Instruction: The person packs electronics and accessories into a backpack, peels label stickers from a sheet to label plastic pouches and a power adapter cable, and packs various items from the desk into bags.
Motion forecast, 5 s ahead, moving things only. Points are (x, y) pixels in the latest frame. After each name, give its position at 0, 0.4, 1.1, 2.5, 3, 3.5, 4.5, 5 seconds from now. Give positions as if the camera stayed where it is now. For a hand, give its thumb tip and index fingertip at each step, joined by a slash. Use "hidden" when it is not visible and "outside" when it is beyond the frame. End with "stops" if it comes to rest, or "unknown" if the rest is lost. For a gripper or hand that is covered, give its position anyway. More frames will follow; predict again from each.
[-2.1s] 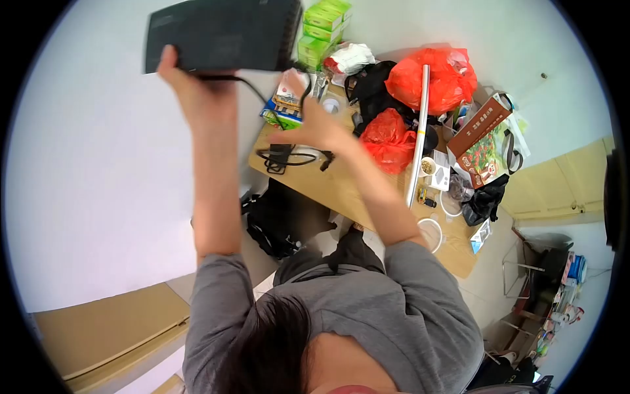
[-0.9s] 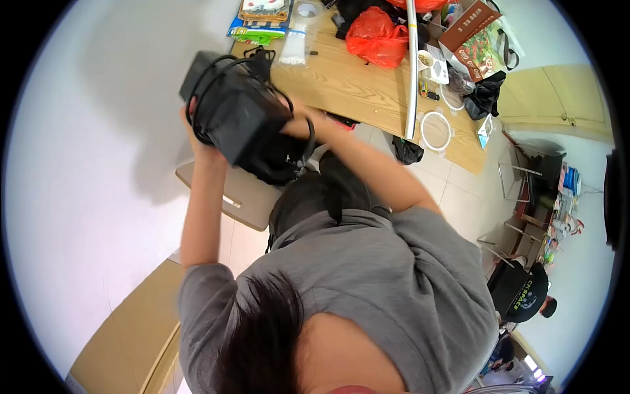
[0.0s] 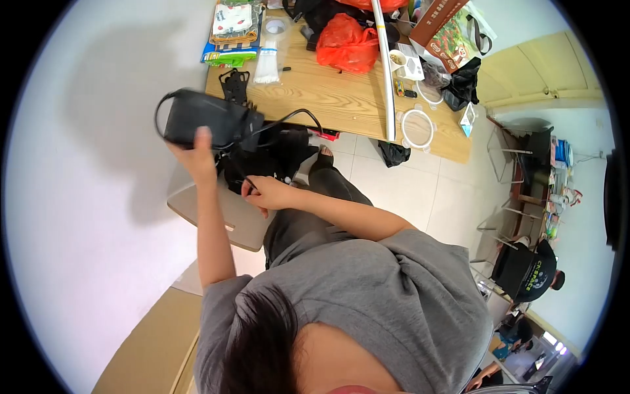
black power adapter with cable: (207, 121) (238, 175) (251, 178) (270, 149) hidden hidden hidden hidden
black mesh pouch with strap: (325, 16) (325, 16) (325, 16) (325, 16) (325, 16) outside (322, 49) (313, 54)
left hand: (205, 125)/(182, 119) (213, 167)/(236, 156) (245, 179)/(230, 182) (267, 146)/(264, 138) (277, 108)/(277, 106) (325, 6)/(322, 5) (302, 9)/(304, 7) (320, 37)/(318, 27)
right hand: (250, 200)/(248, 197) (256, 165)/(257, 166) (288, 171)/(274, 180) (280, 151)/(285, 140) (330, 56)/(320, 65) outside (354, 74)/(356, 70) (332, 37)/(332, 42)

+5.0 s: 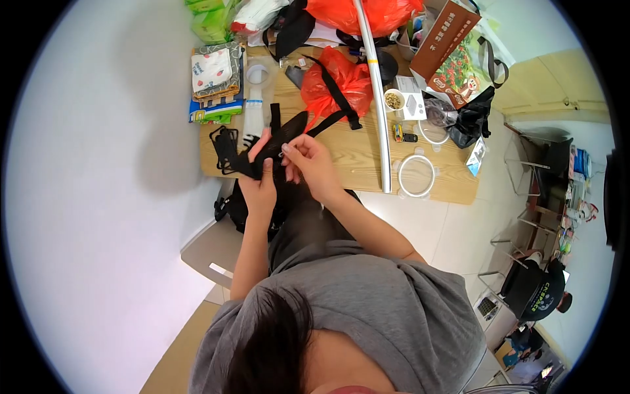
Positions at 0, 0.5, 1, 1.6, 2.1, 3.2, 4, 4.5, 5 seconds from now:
black mesh pouch with strap: (276, 153) (262, 162) (285, 176) (257, 222) (179, 294) (241, 209) (234, 212) stops
black mesh pouch with strap: (292, 31) (292, 31) (292, 31) (292, 31) (292, 31) (292, 31) outside (423, 2) (208, 225)
left hand: (269, 156)/(267, 138) (232, 164)/(234, 140) (266, 186)/(245, 175) (217, 224)/(219, 218) (147, 279)/(143, 269) (241, 230)/(232, 212) (237, 151)/(233, 144) (282, 166)/(250, 118) (246, 195)/(245, 182)
right hand: (286, 147)/(287, 151) (301, 149)/(300, 139) (303, 158)/(306, 153) (310, 172)/(298, 167) (190, 264)/(180, 266) (314, 130)/(311, 126) outside outside (186, 255)/(153, 211)

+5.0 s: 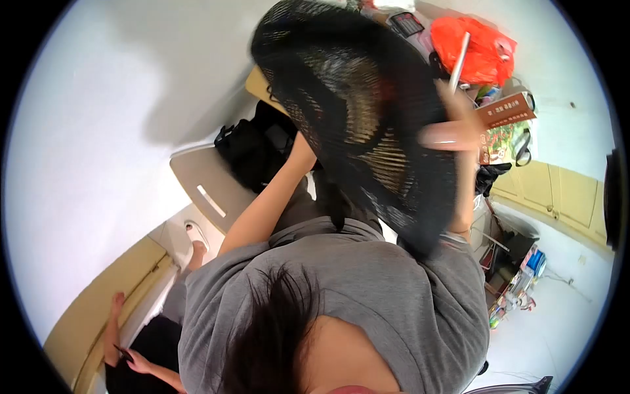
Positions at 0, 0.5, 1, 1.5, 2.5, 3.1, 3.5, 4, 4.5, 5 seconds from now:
black mesh pouch with strap: (359, 118) (248, 164) (252, 150) (241, 160) stops
black power adapter with cable: hidden hidden hidden hidden (447, 69) (447, 69) (447, 69) (448, 64) (454, 65) (476, 135)
large red plastic bag: (472, 51) (472, 51) (472, 51) (472, 51) (478, 12) (420, 13) outside outside outside outside
long white roll: (459, 64) (459, 64) (459, 64) (492, 91) (478, 114) (459, 116) stops
left hand: (321, 126)/(326, 113) (234, 173)/(227, 163) (258, 169)/(252, 154) (333, 71)/(332, 62) outside (382, 23)/outside outside outside (388, 10)/(383, 6) (455, 45)/(450, 46)
right hand: (401, 125)/(394, 53) (264, 204)/(260, 176) (379, 137)/(376, 128) (436, 113)/(443, 115) (463, 134)/(470, 136) (420, 35)/(435, 31) (451, 21)/(450, 15) (449, 65)/(469, 67) (468, 61)/(471, 65) (500, 132)/(488, 117)

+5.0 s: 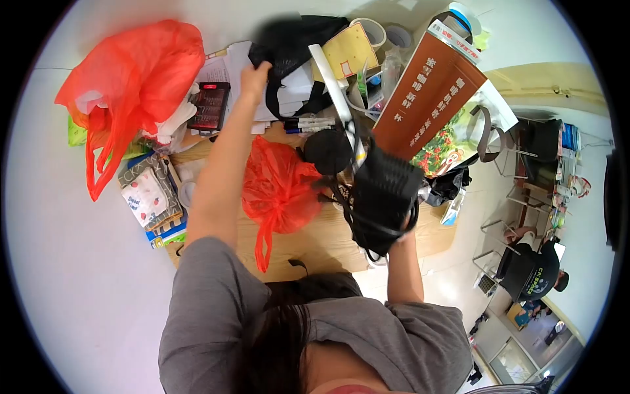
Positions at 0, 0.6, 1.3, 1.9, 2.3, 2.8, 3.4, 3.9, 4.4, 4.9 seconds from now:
black mesh pouch with strap: (290, 44) (58, 250) (178, 382) (212, 327) (228, 286) (228, 286) hidden hidden hidden hidden
black power adapter with cable: (384, 197) (409, 221) (305, 350) (233, 321) (217, 313) (228, 302) hidden hidden hidden hidden
black and red screwdriver set case: (209, 106) (209, 106) (209, 106) (209, 106) (209, 106) (209, 106) (209, 106) (204, 101) (191, 74) (191, 74)
stack of white papers: (236, 84) (236, 84) (236, 84) (236, 84) (236, 84) (236, 84) (236, 84) (257, 79) (249, 84) (250, 85)
left hand: (270, 62)/(268, 68) (71, 364)/(48, 324) outside (235, 365)/(232, 368) (266, 312)/(256, 307) (241, 319)/(229, 317) (200, 227)/(195, 218) (198, 111)/(205, 116) (201, 93)/(209, 98) (199, 76)/(204, 85)
right hand: (401, 220)/(380, 175) (399, 222)/(379, 220) (267, 388)/(261, 383) (233, 369)/(218, 355) (222, 336)/(210, 315) (235, 320)/(225, 311) (283, 148)/(289, 127) (243, 112)/(247, 77) (261, 93)/(257, 64) (265, 103)/(240, 77)

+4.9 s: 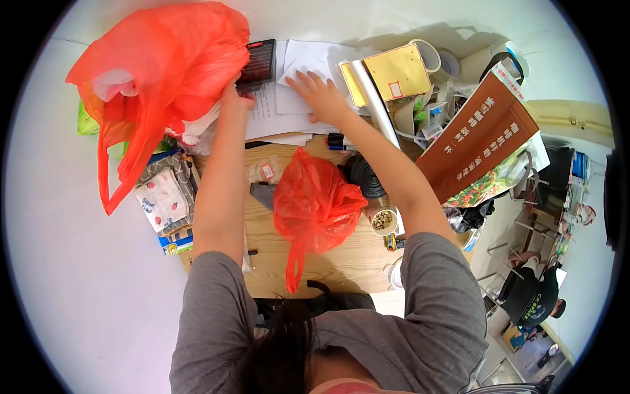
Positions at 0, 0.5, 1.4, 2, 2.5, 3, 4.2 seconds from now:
large red plastic bag: (159, 71) (159, 71) (159, 71) (159, 71) (159, 71) (179, 94) (290, 98)
long white roll: (382, 118) (382, 118) (382, 118) (382, 118) (382, 118) (382, 118) (407, 180)
stack of white papers: (295, 91) (286, 93) (296, 93) (289, 94) (277, 93) (279, 93) hidden
left hand: (238, 73)/(240, 83) (214, 71)/(218, 69) (280, 121)/(254, 101) (230, 58)/(221, 60) (222, 72)/(211, 71) (226, 142)/(231, 140) (255, 123)/(264, 118)
right hand: (312, 113)/(290, 81) (299, 106)/(286, 92) (345, 80)/(343, 68) (329, 83)/(344, 83) (309, 74)/(313, 75) (295, 91)/(306, 84) (390, 143)/(406, 130)

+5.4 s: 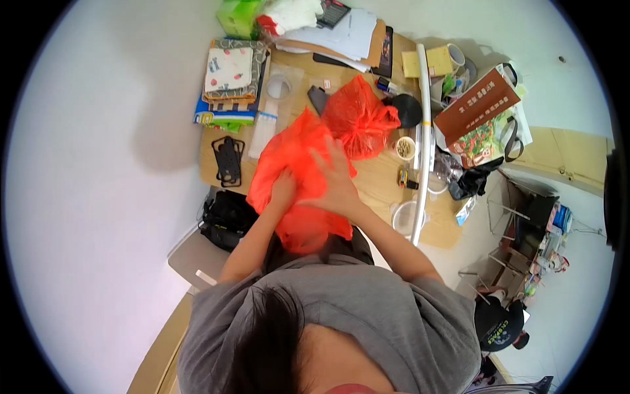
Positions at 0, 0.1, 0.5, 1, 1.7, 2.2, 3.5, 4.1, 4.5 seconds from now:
large red plastic bag: (300, 177) (299, 182) (300, 170) (284, 163) (295, 248) (302, 271) (337, 240) (331, 216) (336, 218)
left hand: (296, 183)/(294, 171) (297, 186)/(295, 173) (293, 197)/(286, 175) (269, 192)/(249, 177) (268, 234)/(272, 221) (290, 257)/(294, 249) (326, 232)/(316, 226) (315, 264)/(315, 261) (322, 271)/(321, 269)
right hand: (304, 197)/(316, 147) (292, 201)/(287, 157) (304, 179)/(299, 166) (305, 169)/(309, 159) (324, 241)/(317, 228) (301, 272)/(297, 246) (348, 229)/(343, 225) (348, 208)/(341, 206) (353, 214)/(346, 213)

